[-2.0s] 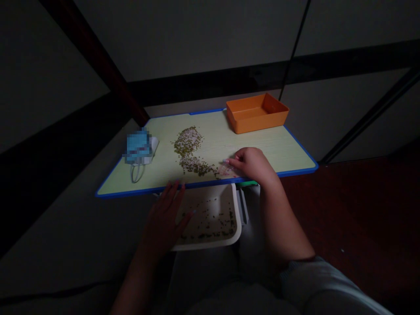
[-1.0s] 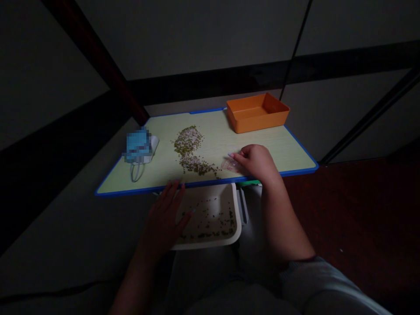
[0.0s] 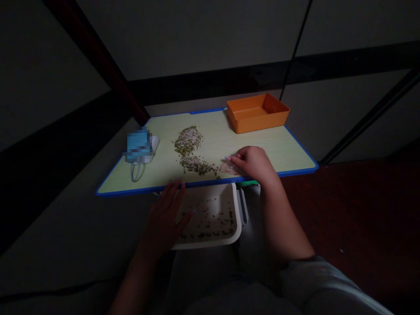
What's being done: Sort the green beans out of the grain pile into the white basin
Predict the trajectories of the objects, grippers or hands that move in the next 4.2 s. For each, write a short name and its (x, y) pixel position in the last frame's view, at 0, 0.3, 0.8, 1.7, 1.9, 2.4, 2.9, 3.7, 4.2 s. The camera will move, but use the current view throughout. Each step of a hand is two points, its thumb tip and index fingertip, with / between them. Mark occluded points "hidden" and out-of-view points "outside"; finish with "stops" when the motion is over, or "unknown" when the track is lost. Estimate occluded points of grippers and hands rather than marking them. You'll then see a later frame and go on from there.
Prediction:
right hand: (229, 157)/(239, 166) (232, 154)/(241, 164) (228, 158)/(239, 167) (226, 161)/(238, 170) (225, 162)/(238, 170) (221, 163)/(231, 170) (227, 161)/(238, 170) (228, 161)/(240, 169) (226, 159)/(236, 168)

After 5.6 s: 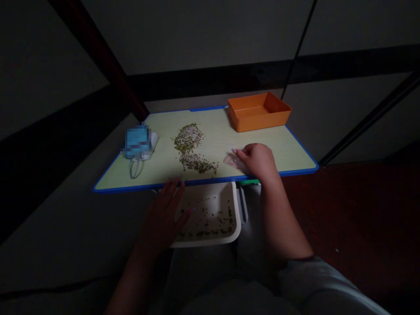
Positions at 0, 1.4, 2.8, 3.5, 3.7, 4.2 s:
small translucent pink scraper: (232, 160) (223, 164) (228, 162) (230, 163) stops
right hand: (234, 150)/(242, 161) (223, 154)/(232, 161) (231, 153)/(240, 163) (231, 154)/(244, 164) (229, 155)/(242, 165) (230, 157)/(242, 166)

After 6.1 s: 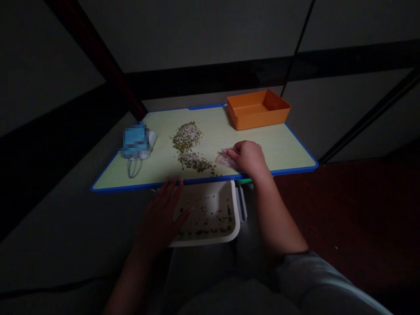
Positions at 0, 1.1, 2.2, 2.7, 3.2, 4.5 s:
small translucent pink scraper: (224, 159) (228, 165) (224, 166) (220, 166) stops
right hand: (224, 150)/(234, 159) (227, 157)/(241, 165) (223, 158)/(237, 166) (220, 158)/(234, 166) stops

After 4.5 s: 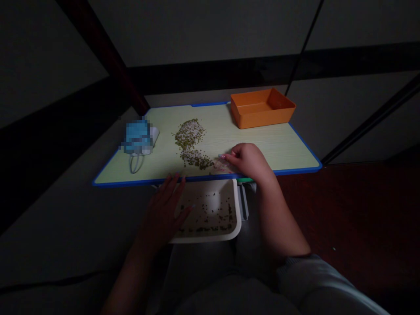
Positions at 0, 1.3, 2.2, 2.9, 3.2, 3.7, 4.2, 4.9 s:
small translucent pink scraper: (221, 164) (216, 168) (206, 170) (225, 159) (235, 154) (232, 158) (230, 160) (236, 159)
right hand: (221, 156)/(235, 165) (217, 159)/(229, 167) (201, 162)/(213, 167) (226, 150)/(235, 158) (239, 145)/(247, 157) (235, 150)/(243, 160) (233, 152)/(243, 163) (239, 150)/(247, 160)

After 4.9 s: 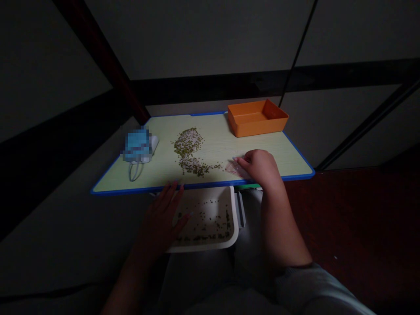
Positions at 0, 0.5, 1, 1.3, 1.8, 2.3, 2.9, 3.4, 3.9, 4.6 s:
small translucent pink scraper: (234, 166) (232, 164) (230, 166) (231, 164) (229, 166) (225, 169) (229, 164) (232, 161) stops
right hand: (236, 158)/(244, 167) (235, 156)/(243, 165) (233, 159)/(240, 168) (234, 156)/(241, 166) (232, 158)/(239, 166) (227, 161)/(235, 170) (231, 155)/(239, 164) (236, 153)/(243, 161) stops

